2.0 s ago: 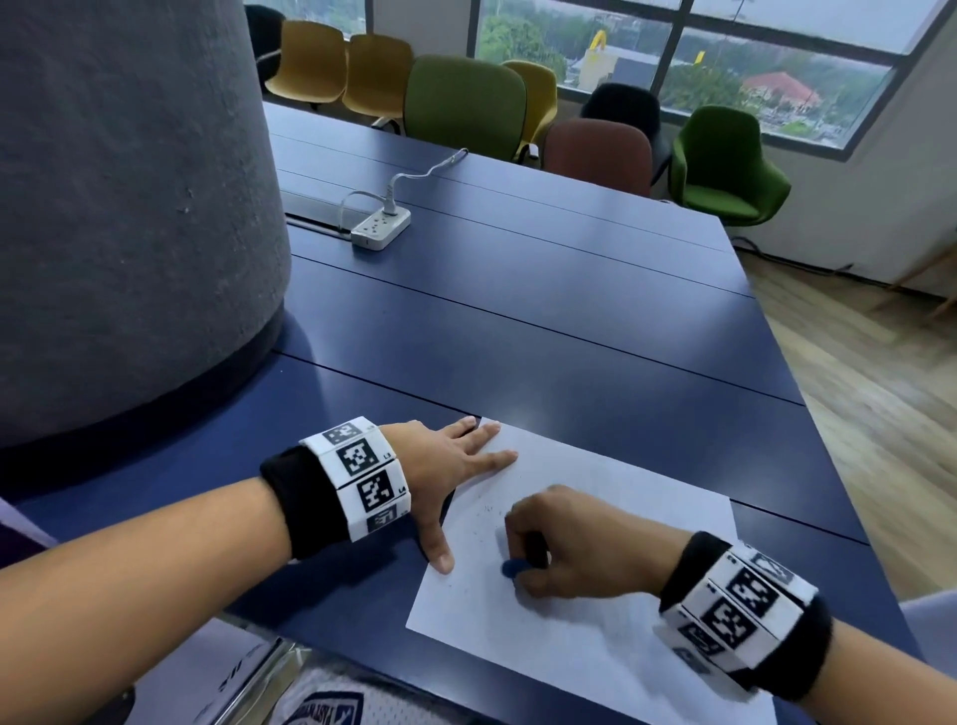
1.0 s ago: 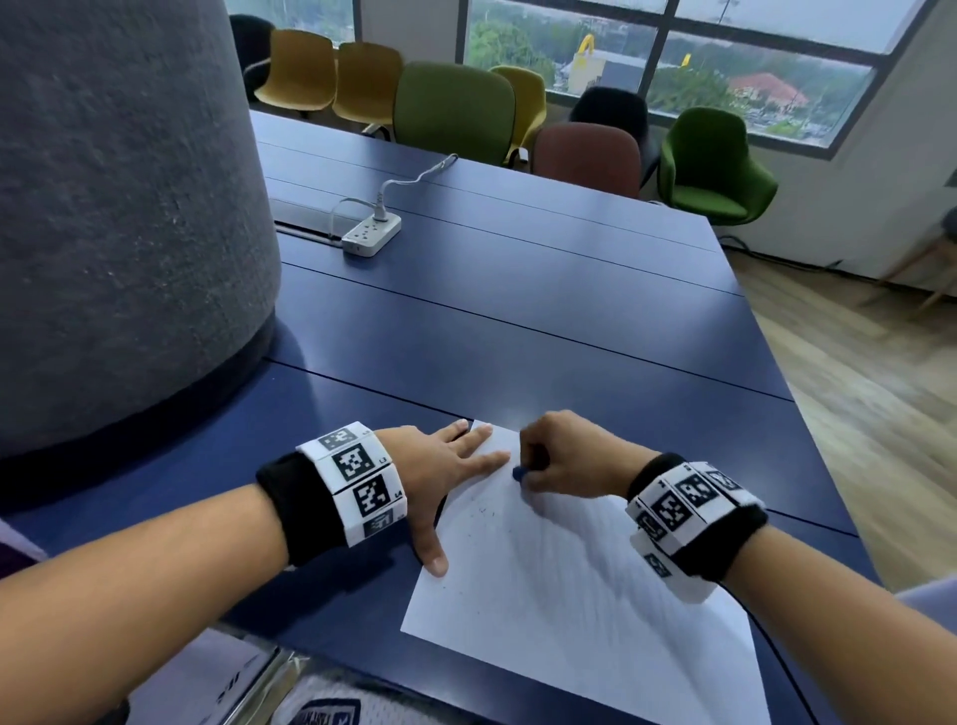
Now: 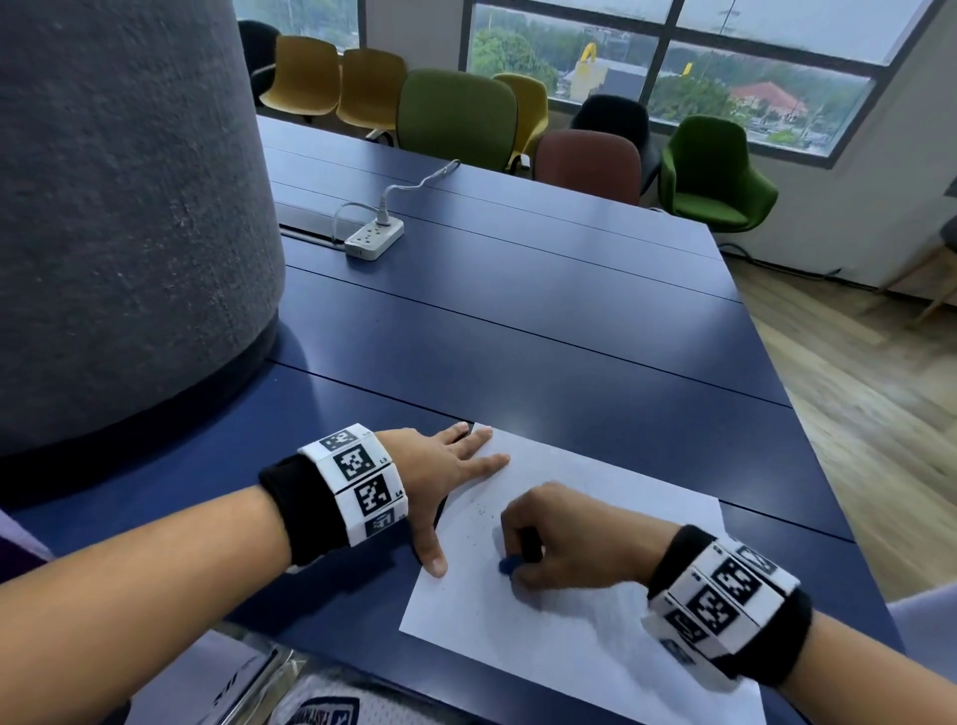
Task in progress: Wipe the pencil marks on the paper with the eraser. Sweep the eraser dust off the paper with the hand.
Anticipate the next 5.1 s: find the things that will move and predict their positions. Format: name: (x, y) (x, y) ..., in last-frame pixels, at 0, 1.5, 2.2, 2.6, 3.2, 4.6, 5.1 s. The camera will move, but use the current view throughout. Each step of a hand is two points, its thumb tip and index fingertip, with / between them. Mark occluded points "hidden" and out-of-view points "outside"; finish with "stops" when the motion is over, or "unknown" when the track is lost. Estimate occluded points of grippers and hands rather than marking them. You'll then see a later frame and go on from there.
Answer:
small blue eraser: (510, 565) (525, 460) (522, 474) (530, 467) (523, 487) (573, 544) (604, 588)
left hand: (433, 573)/(505, 448) (457, 576)/(507, 454) (458, 576)/(510, 450) (459, 576)/(508, 451) (459, 576)/(509, 452) (461, 574)/(511, 447) (491, 576)/(504, 467)
right hand: (517, 577)/(524, 567) (521, 462)/(532, 462) (522, 475)/(535, 471) (530, 471)/(541, 469) (523, 493)/(537, 488) (569, 559)/(583, 553) (596, 594)/(614, 591)

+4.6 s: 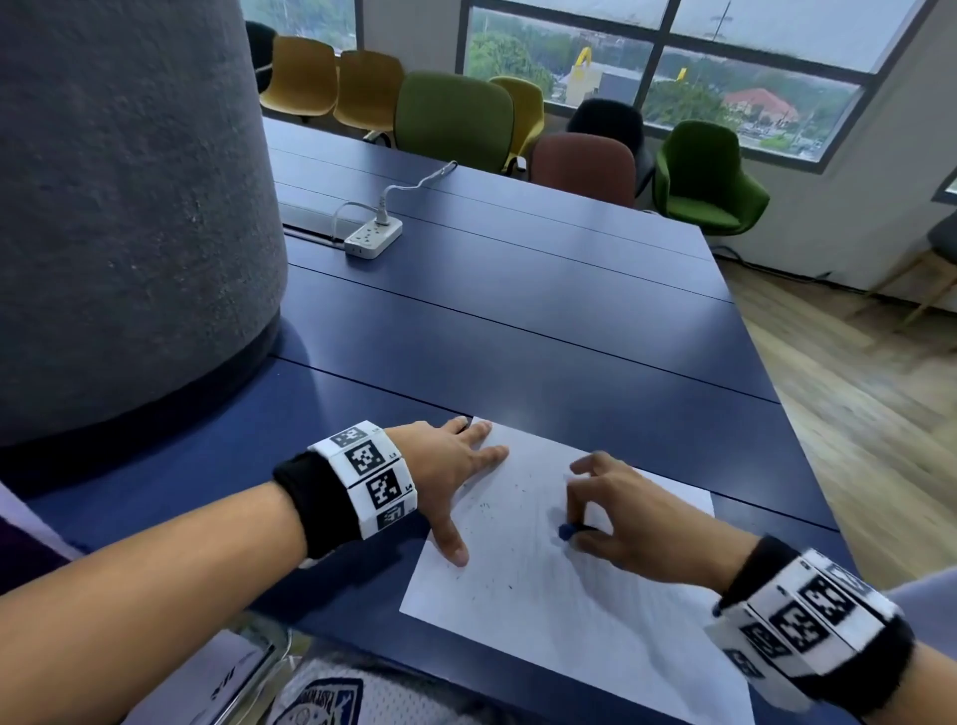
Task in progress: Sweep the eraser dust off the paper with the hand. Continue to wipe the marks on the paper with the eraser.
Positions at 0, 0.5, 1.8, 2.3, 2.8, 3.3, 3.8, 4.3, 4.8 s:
small blue eraser: (568, 531) (598, 572) (602, 577) (601, 577) (602, 576) (602, 575) (601, 530) (557, 464) (540, 452)
left hand: (460, 561)/(509, 439) (490, 562)/(501, 458) (499, 605)/(496, 486) (524, 539)/(500, 447) (523, 516)/(504, 435) (527, 532)/(524, 456) (508, 541)/(515, 441) (497, 551)/(517, 440) (495, 551)/(515, 445)
right hand: (565, 545)/(578, 539) (591, 579)/(607, 575) (593, 582)/(607, 578) (593, 580)/(618, 578) (590, 578)/(616, 576) (590, 582)/(618, 580) (597, 543)/(621, 541) (569, 478)/(569, 464) (548, 460)/(535, 453)

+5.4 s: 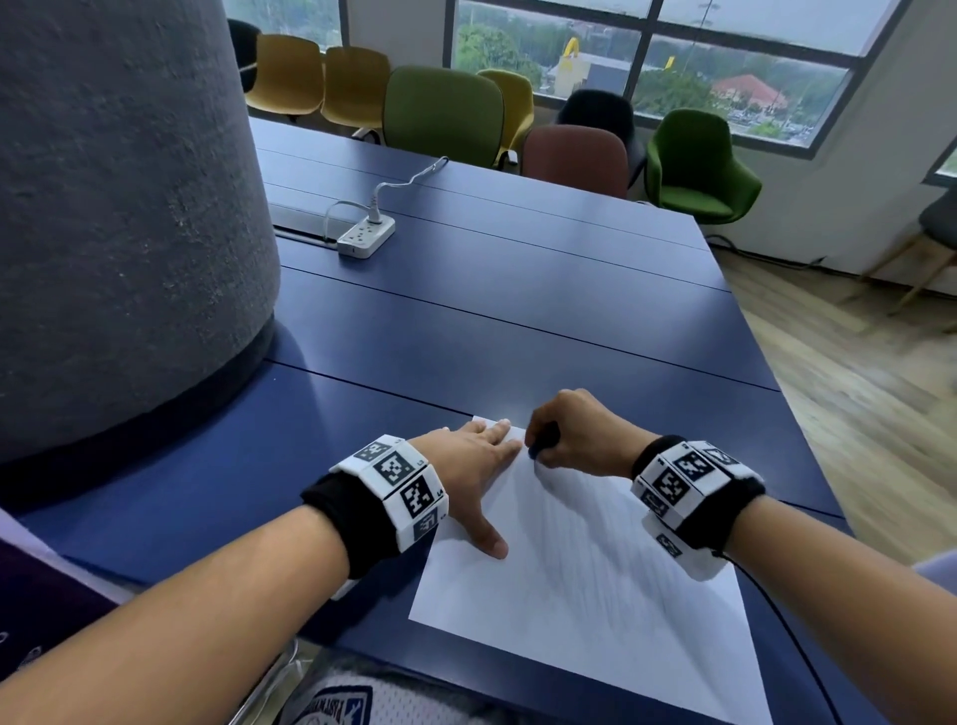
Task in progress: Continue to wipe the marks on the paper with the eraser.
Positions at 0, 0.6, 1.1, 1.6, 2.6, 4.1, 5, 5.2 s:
small blue eraser: (535, 450) (537, 455) (538, 462) (540, 469) (535, 481) (528, 566) (538, 480) (541, 544)
left hand: (502, 552)/(523, 435) (501, 552)/(520, 435) (502, 552)/(521, 434) (499, 553)/(520, 431) (491, 567)/(538, 444) stops
right hand: (543, 458)/(529, 451) (540, 463)/(534, 452) (549, 470)/(535, 467) (549, 478)/(539, 473) (541, 487)/(534, 481) (535, 577)/(531, 572) (543, 490)/(540, 484) (546, 558)/(542, 545)

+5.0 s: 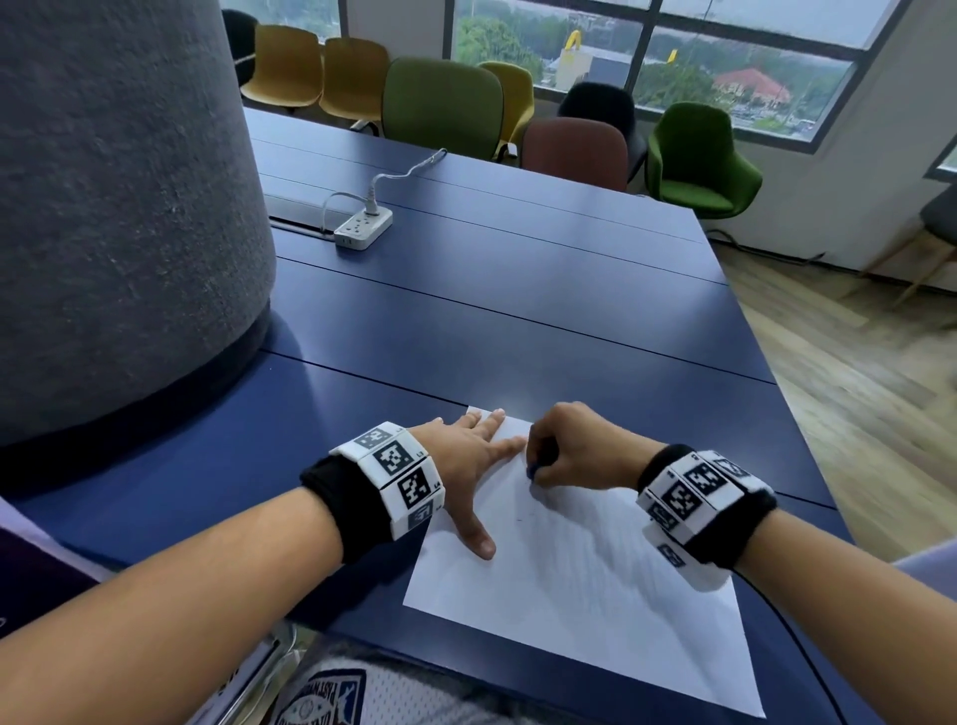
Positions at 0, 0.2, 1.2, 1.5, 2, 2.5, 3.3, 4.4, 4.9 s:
small blue eraser: (532, 469) (534, 532) (542, 450) (540, 478) (542, 452) (534, 446) (539, 507) (531, 536) (536, 564)
right hand: (537, 479)/(534, 473) (539, 546)/(535, 533) (546, 459)/(544, 453) (550, 481)/(545, 474) (550, 461)/(544, 457) (541, 455)/(538, 449) (545, 523)/(541, 512) (538, 552)/(531, 542) (545, 577)/(537, 567)

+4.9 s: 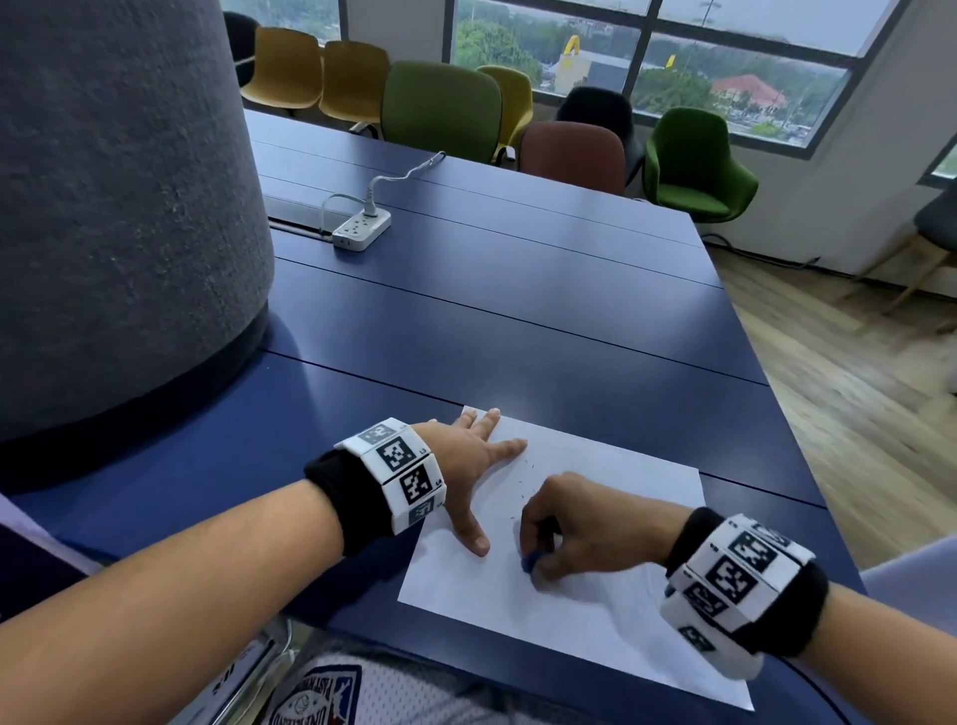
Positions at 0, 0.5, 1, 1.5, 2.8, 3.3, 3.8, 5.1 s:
small blue eraser: (531, 562) (535, 582) (542, 558) (538, 512) (538, 459) (543, 452) (550, 478) (538, 488)
right hand: (539, 576)/(531, 566) (543, 593)/(534, 586) (551, 568)/(542, 564) (545, 527)/(538, 516) (545, 474)/(541, 465) (548, 464)/(544, 456) (557, 487)/(551, 479) (541, 505)/(537, 496)

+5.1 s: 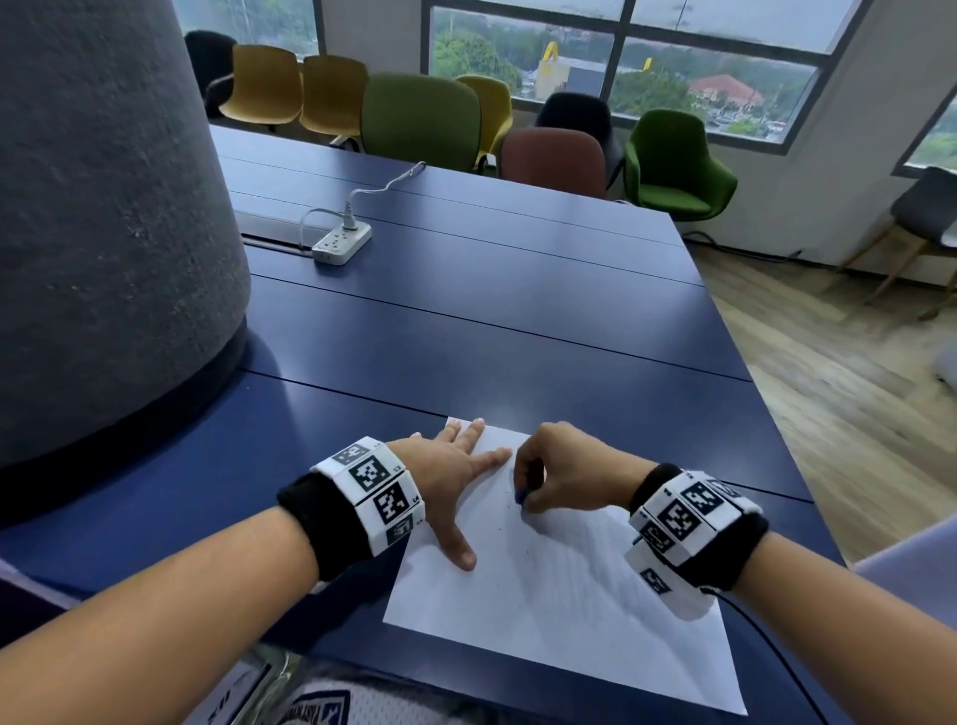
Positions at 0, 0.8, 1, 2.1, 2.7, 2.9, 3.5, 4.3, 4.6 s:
small blue eraser: (522, 496) (527, 537) (528, 594) (530, 480) (529, 455) (532, 469) (528, 451) (535, 499) (533, 507)
right hand: (526, 513)/(521, 504) (535, 554)/(527, 545) (540, 603)/(527, 596) (538, 496)/(532, 489) (537, 467)/(532, 459) (543, 482)/(536, 474) (536, 467)/(529, 460) (544, 510)/(536, 501) (544, 520)/(535, 510)

